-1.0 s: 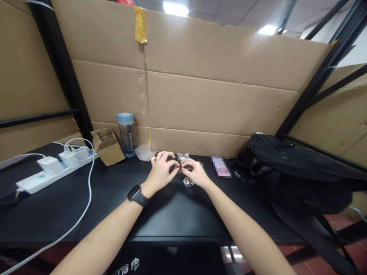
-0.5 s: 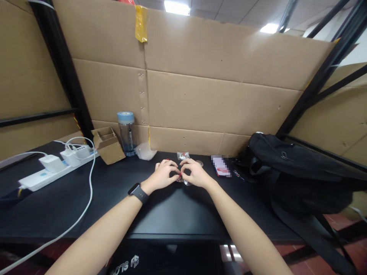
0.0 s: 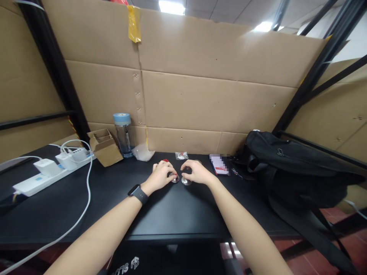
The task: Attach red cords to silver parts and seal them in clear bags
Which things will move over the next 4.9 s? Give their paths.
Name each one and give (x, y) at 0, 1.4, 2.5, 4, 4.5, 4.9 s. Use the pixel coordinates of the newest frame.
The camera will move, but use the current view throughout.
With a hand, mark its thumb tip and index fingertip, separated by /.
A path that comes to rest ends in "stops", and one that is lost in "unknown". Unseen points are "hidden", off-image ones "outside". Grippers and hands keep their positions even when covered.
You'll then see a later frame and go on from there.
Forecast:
round silver part: (175, 179) (177, 179) (176, 179) (177, 166) (179, 163) (195, 167)
small clear bag: hidden (157, 147) (183, 170) stops
red cord: (176, 176) (178, 177) (175, 176) (176, 165) (178, 165) (195, 167)
left hand: (177, 176)/(176, 176) (160, 159)/(165, 153) (177, 176)/(175, 178) (174, 166)/(175, 168) (175, 167)/(177, 167) (178, 181)/(183, 177)
right hand: (184, 175)/(181, 172) (187, 180)/(185, 177) (189, 180)/(185, 181) (180, 166)/(176, 160) (180, 169)/(179, 159) (192, 173)/(191, 168)

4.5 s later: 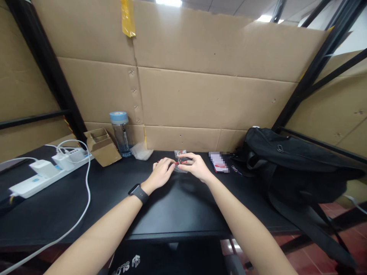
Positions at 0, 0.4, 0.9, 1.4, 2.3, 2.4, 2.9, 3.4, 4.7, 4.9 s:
round silver part: (178, 161) (194, 165) (194, 169) (195, 171) (192, 174) (190, 174) (186, 173) hidden hidden hidden
red cord: (177, 163) (194, 165) (193, 168) (196, 170) (192, 171) (191, 171) (186, 173) hidden hidden hidden
left hand: (174, 165)/(176, 165) (177, 179)/(182, 175) (184, 184)/(190, 180) (184, 188)/(191, 182) (184, 189)/(191, 182) (184, 188)/(191, 183) (184, 188)/(190, 183) (182, 187)/(187, 183) (175, 167)/(172, 160) (174, 170)/(175, 166)
right hand: (179, 167)/(178, 157) (191, 171)/(190, 166) (192, 180)/(190, 172) (194, 182)/(193, 174) (193, 181)/(189, 175) (193, 179)/(189, 173) (185, 177)/(186, 167) (186, 167)/(186, 163) (188, 167)/(188, 170) (188, 169)/(190, 174)

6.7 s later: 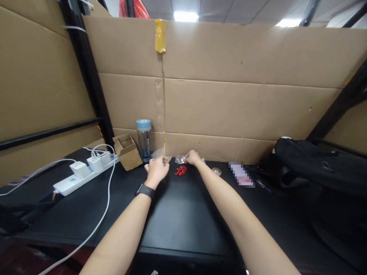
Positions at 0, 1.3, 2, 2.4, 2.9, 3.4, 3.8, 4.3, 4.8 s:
clear bag of silver parts: (201, 160) (190, 159) (193, 161) stops
round silver part: hidden hidden (215, 171) (215, 170) (215, 169) (204, 169) (198, 167) (200, 168) (199, 170)
red cord: hidden hidden hidden hidden (177, 170) (190, 169) (192, 168) (197, 169) (198, 170)
left hand: (166, 164)/(167, 161) (183, 162)/(183, 166) (176, 170)/(177, 172) (176, 174)/(177, 173) (177, 172)/(176, 173) (196, 173)/(194, 169) (201, 170)/(200, 169) stops
right hand: (184, 162)/(185, 159) (190, 164)/(189, 160) (217, 174)/(214, 171) (216, 173)/(215, 167) (216, 171)/(216, 165) (207, 173)/(212, 163) (202, 175)/(208, 166) (204, 176)/(206, 168) (205, 173)/(204, 173)

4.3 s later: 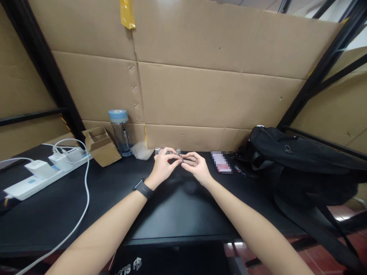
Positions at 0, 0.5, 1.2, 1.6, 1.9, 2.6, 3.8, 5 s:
round silver part: (181, 159) (181, 160) (187, 170) (186, 173) (184, 176) (186, 176) stops
small clear bag: hidden hidden hidden hidden hidden (141, 143) (189, 154) (189, 154)
red cord: (179, 160) (180, 160) (188, 166) (187, 169) (185, 173) (187, 174) (187, 178) (187, 178)
left hand: (180, 160)/(181, 160) (180, 161)/(180, 162) (186, 170)/(188, 168) (185, 174)/(187, 172) (172, 164)/(174, 162) (150, 152)/(152, 149) (161, 165)/(163, 164) (164, 162)/(166, 161)
right hand: (183, 165)/(186, 157) (184, 163)/(183, 163) (188, 166)/(189, 167) (188, 167)/(188, 169) (188, 171)/(188, 173) (189, 172)/(189, 174) (199, 164)/(197, 161) (203, 169)/(200, 165)

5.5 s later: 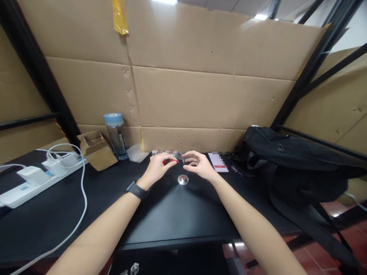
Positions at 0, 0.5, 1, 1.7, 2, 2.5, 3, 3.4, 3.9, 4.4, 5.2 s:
round silver part: (183, 180) (183, 180) (183, 180) (183, 180) (183, 180) (183, 180) (194, 182) (192, 183) (197, 181) (200, 171) (183, 165)
round silver part: (181, 158) (179, 159) (180, 160) (179, 162) (179, 162) (183, 168) (184, 181) (183, 181) (180, 175) (173, 157) (179, 163)
red cord: (183, 179) (183, 179) (183, 179) (183, 179) (183, 179) (183, 179) (195, 179) (196, 178) (198, 177) (194, 157) (181, 162)
red cord: (172, 160) (175, 161) (176, 161) (176, 162) (176, 162) (185, 164) (183, 179) (183, 179) (179, 173) (170, 158) (179, 162)
left hand: (177, 162)/(177, 162) (178, 161)/(179, 162) (179, 161)/(179, 162) (176, 163)/(179, 164) (178, 163)/(179, 164) (183, 170)/(186, 164) (185, 179)/(185, 181) (186, 177)/(185, 183) (179, 171)/(179, 175) (172, 159)/(172, 161) (177, 162)/(177, 165)
right hand: (185, 168)/(185, 157) (181, 168)/(184, 162) (181, 168)/(183, 160) (179, 166)/(182, 165) (181, 163)/(182, 165) (189, 160)/(188, 162) (199, 176)/(197, 179) (196, 184)/(192, 184) (202, 178)/(199, 181) (194, 155)/(194, 158) (181, 163)/(183, 164)

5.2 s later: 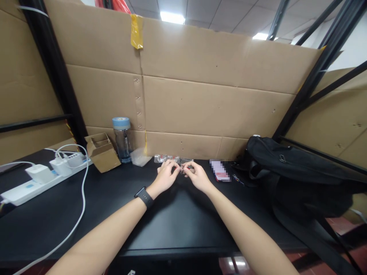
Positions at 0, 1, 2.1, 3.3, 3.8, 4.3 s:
round silver part: (185, 171) (201, 179) (196, 176) (191, 180) (187, 180) hidden
round silver part: (181, 169) (200, 178) (196, 176) (191, 180) (187, 180) hidden
small clear bag: (186, 161) (186, 161) (184, 175) stops
red cord: (183, 168) (189, 166) (198, 174) (192, 177) hidden hidden
red cord: (181, 168) (189, 166) (198, 174) (192, 177) hidden hidden
left hand: (180, 168)/(179, 171) (178, 170)/(179, 170) (182, 186)/(189, 185) (180, 193)/(190, 189) (179, 194)/(190, 189) (177, 195)/(188, 189)
right hand: (184, 169)/(185, 170) (190, 166)/(196, 155) (198, 186)/(195, 175) (191, 186)/(190, 179) (188, 183)/(188, 176) (186, 180)/(187, 173)

